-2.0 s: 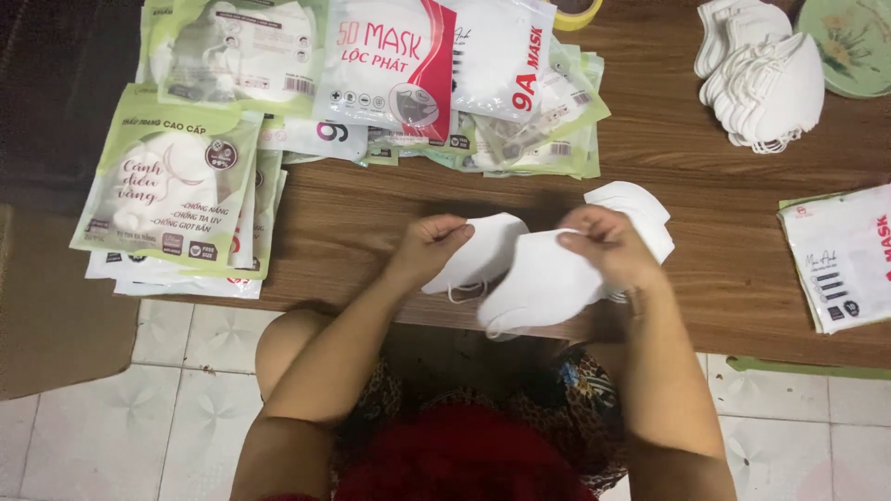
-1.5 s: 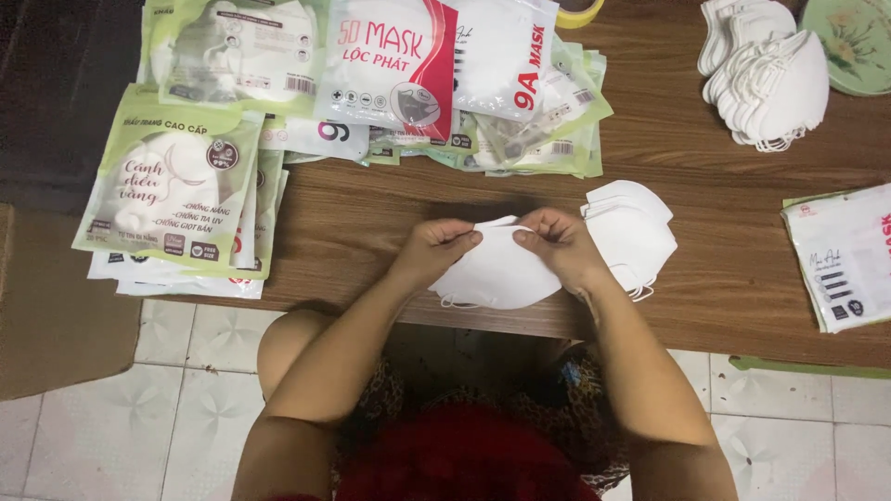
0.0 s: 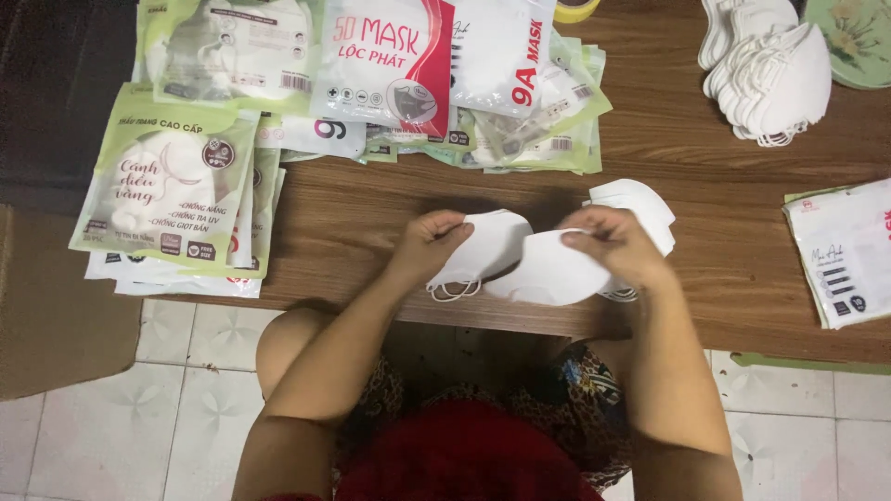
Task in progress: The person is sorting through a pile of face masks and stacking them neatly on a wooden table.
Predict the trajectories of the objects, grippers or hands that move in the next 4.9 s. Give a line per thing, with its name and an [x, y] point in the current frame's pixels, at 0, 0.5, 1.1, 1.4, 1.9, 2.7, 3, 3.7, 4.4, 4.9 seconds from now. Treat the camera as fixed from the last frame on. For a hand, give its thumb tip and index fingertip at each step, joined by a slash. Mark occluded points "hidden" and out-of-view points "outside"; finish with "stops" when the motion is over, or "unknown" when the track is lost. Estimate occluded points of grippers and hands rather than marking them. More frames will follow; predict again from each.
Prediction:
white folded face mask: [550, 270] [497, 265] [480, 252] [480, 252] [478, 252] hidden hidden hidden hidden hidden
white folded face mask: [646, 230] [646, 230] [646, 230] [602, 253] [547, 284] [500, 270] [484, 251] [483, 252] hidden hidden
white folded face mask: hidden hidden hidden hidden [636, 233] [636, 233] [605, 252] [601, 248] [515, 269] [497, 272]
left hand: [467, 228]/[470, 221] [480, 238]/[483, 233] [472, 231]/[476, 225] [472, 232]/[474, 226] [473, 230]/[476, 226] [486, 243]/[487, 236] [475, 233]/[479, 227] [470, 230]/[473, 223] [477, 237]/[483, 230] [483, 241]/[486, 232]
right hand: [562, 238]/[560, 226] [511, 233]/[511, 224] [614, 238]/[620, 208] [613, 240]/[619, 221] [546, 254]/[543, 249] [505, 247]/[513, 241] [592, 219]/[596, 200] [618, 223]/[630, 210] [526, 240]/[533, 233] [511, 245]/[518, 237]

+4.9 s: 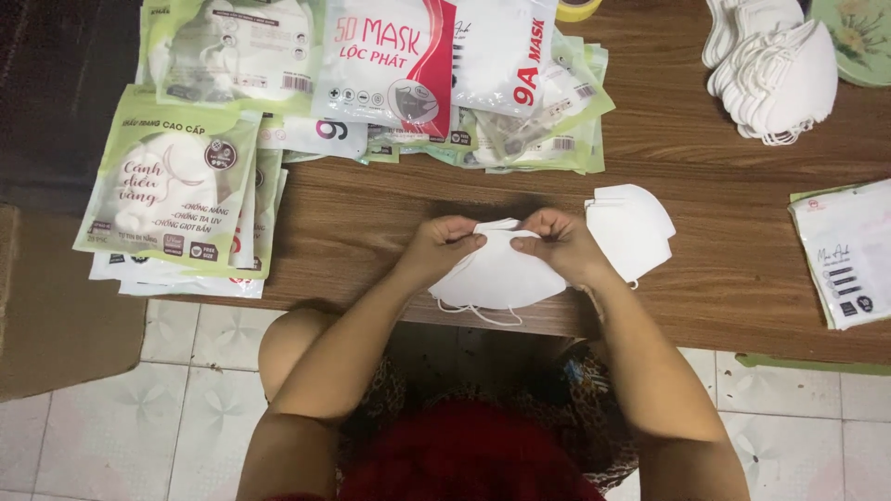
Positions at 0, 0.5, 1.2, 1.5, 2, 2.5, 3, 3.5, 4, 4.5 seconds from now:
white folded face mask: [498, 271] [486, 262] [483, 257] [481, 254] hidden hidden hidden hidden hidden hidden
white folded face mask: [631, 237] [631, 237] [599, 252] [539, 289] [492, 265] [487, 258] [493, 263] [492, 259] hidden hidden
white folded face mask: hidden hidden hidden [618, 237] [618, 237] [618, 237] [610, 254] [605, 289] [513, 282] [499, 274]
left hand: [485, 241]/[488, 232] [483, 234]/[483, 227] [473, 227]/[476, 220] [475, 227]/[478, 220] [478, 229]/[481, 224] [481, 231]/[478, 221] [477, 230]/[479, 221] [472, 231]/[483, 218] [482, 224]/[489, 222] [480, 231]/[485, 227]
right hand: [513, 245]/[520, 236] [618, 230]/[624, 200] [619, 229]/[627, 220] [543, 255]/[548, 244] [512, 239]/[520, 232] [607, 226]/[615, 199] [623, 232]/[626, 217] [573, 260]/[565, 228] [516, 249]/[521, 240] [521, 238]/[523, 225]

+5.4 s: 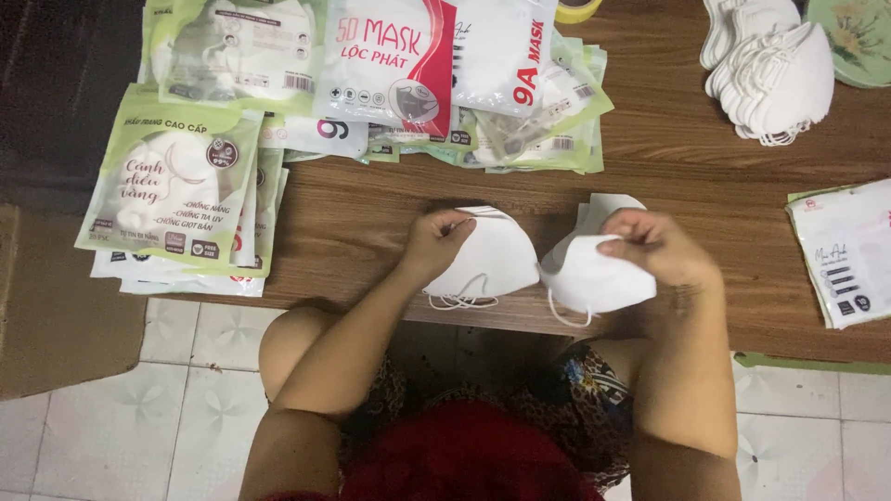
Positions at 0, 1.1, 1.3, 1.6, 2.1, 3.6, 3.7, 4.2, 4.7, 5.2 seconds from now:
white folded face mask: [599, 274] [499, 273] [497, 273] [490, 269] [484, 263] hidden hidden hidden hidden hidden
white folded face mask: [601, 212] [601, 212] [601, 212] [601, 212] [600, 241] [485, 271] [485, 271] [481, 257] stops
white folded face mask: hidden hidden hidden hidden hidden [611, 239] [611, 239] [584, 255] stops
left hand: [472, 221]/[475, 219] [478, 227]/[484, 227] [482, 230]/[488, 227] [483, 232]/[487, 227] [475, 225]/[481, 221] [483, 234]/[486, 229] [484, 234]/[489, 230] [476, 220]/[473, 215] stops
right hand: [599, 248]/[596, 240] [512, 243]/[518, 238] [509, 242]/[515, 237] [511, 244]/[515, 236] [613, 215]/[632, 189] [500, 255]/[513, 244] [498, 255]/[511, 244] [576, 226]/[580, 209] [591, 225]/[604, 207] [577, 258]/[614, 207]

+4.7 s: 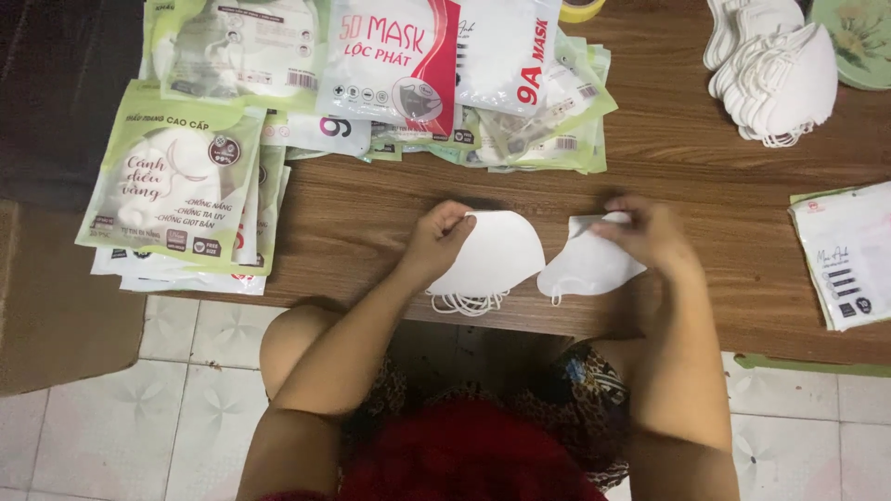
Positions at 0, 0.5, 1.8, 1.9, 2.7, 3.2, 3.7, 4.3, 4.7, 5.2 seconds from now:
stack of white face masks: [487, 256] [487, 257] [484, 250] [479, 249] [487, 261] [478, 249] [447, 216] [476, 252] stops
white folded face mask: [592, 259] [587, 260] [562, 289] [529, 290] [492, 267] [476, 248] [444, 217] [475, 253] [474, 247] hidden
white folded face mask: hidden hidden hidden hidden hidden hidden hidden [572, 250] [574, 250] [503, 280]
left hand: [472, 219]/[479, 218] [473, 220]/[479, 217] [465, 212]/[472, 209] [467, 214]/[473, 211] [479, 227]/[488, 225] [469, 216]/[470, 206] [419, 186]/[422, 177] [467, 218]/[470, 210] [470, 217]/[472, 209] [479, 226]/[484, 216]
right hand: [594, 226]/[607, 209] [579, 260]/[617, 209] [579, 265]/[580, 241] [543, 267]/[543, 251] [501, 256]/[501, 248] [494, 271]/[499, 237] [494, 273]/[494, 266] [565, 230]/[582, 187] [589, 214]/[593, 202] [518, 250]/[517, 246]

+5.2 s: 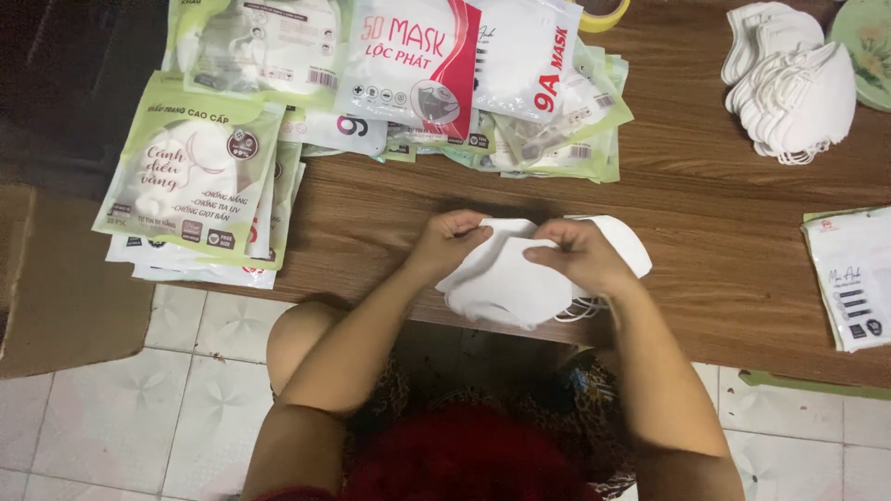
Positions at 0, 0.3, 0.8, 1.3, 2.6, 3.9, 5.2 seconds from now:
stack of white face masks: [482, 253] [496, 265] [494, 260] [486, 252] [495, 267] [488, 257] [497, 264]
white folded face mask: [512, 284] [504, 272] [497, 261] [486, 252] hidden hidden hidden
white folded face mask: [615, 248] [615, 248] [615, 248] [578, 261] [501, 272] [488, 258] hidden
white folded face mask: hidden hidden hidden hidden [612, 248] [577, 262] [505, 270]
right hand: [528, 255]/[528, 251] [515, 250]/[518, 243] [529, 246]/[531, 232] [579, 238]/[592, 216] [512, 248]/[517, 239] [598, 244]/[604, 217] [519, 249]/[521, 242]

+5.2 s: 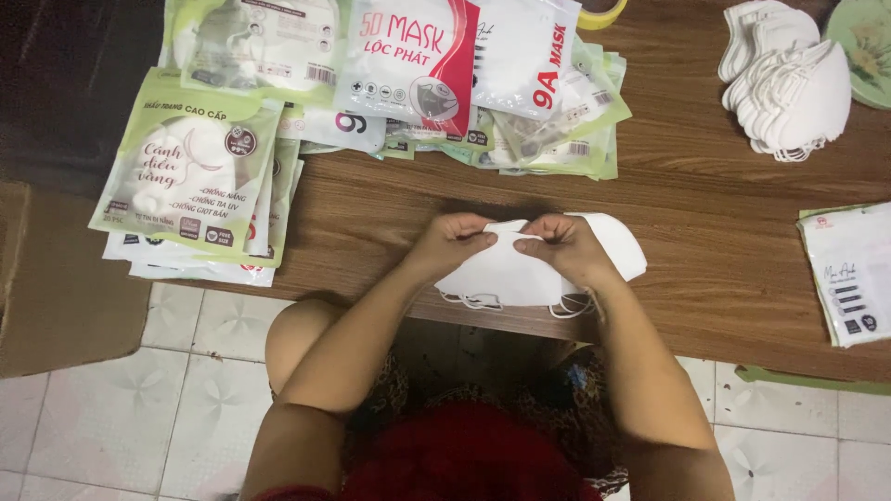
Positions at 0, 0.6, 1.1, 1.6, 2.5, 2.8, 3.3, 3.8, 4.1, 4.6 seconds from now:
white folded face mask: [505, 267] [490, 252] [489, 253] [487, 251] hidden hidden hidden hidden hidden hidden
white folded face mask: [613, 248] [613, 248] [580, 263] [588, 284] [511, 270] [512, 263] [512, 260] [501, 260] [501, 258] hidden
white folded face mask: hidden hidden hidden hidden [613, 251] [613, 251] [613, 251] [606, 268] [562, 296] [509, 266]
left hand: [498, 239]/[502, 231] [488, 227]/[488, 216] [487, 228]/[487, 217] [485, 226]/[486, 215] [500, 244]/[498, 226] [496, 238]/[496, 223] [484, 234]/[496, 230] [479, 232]/[491, 225] [495, 231]/[499, 227] [495, 236]/[498, 230]
right hand: [518, 246]/[521, 240] [587, 235]/[588, 215] [591, 244]/[596, 216] [599, 264]/[598, 255] [512, 245]/[517, 243] [528, 242]/[531, 231] [586, 242]/[603, 213] [618, 239]/[618, 231] [560, 247]/[558, 240] [523, 239]/[524, 231]

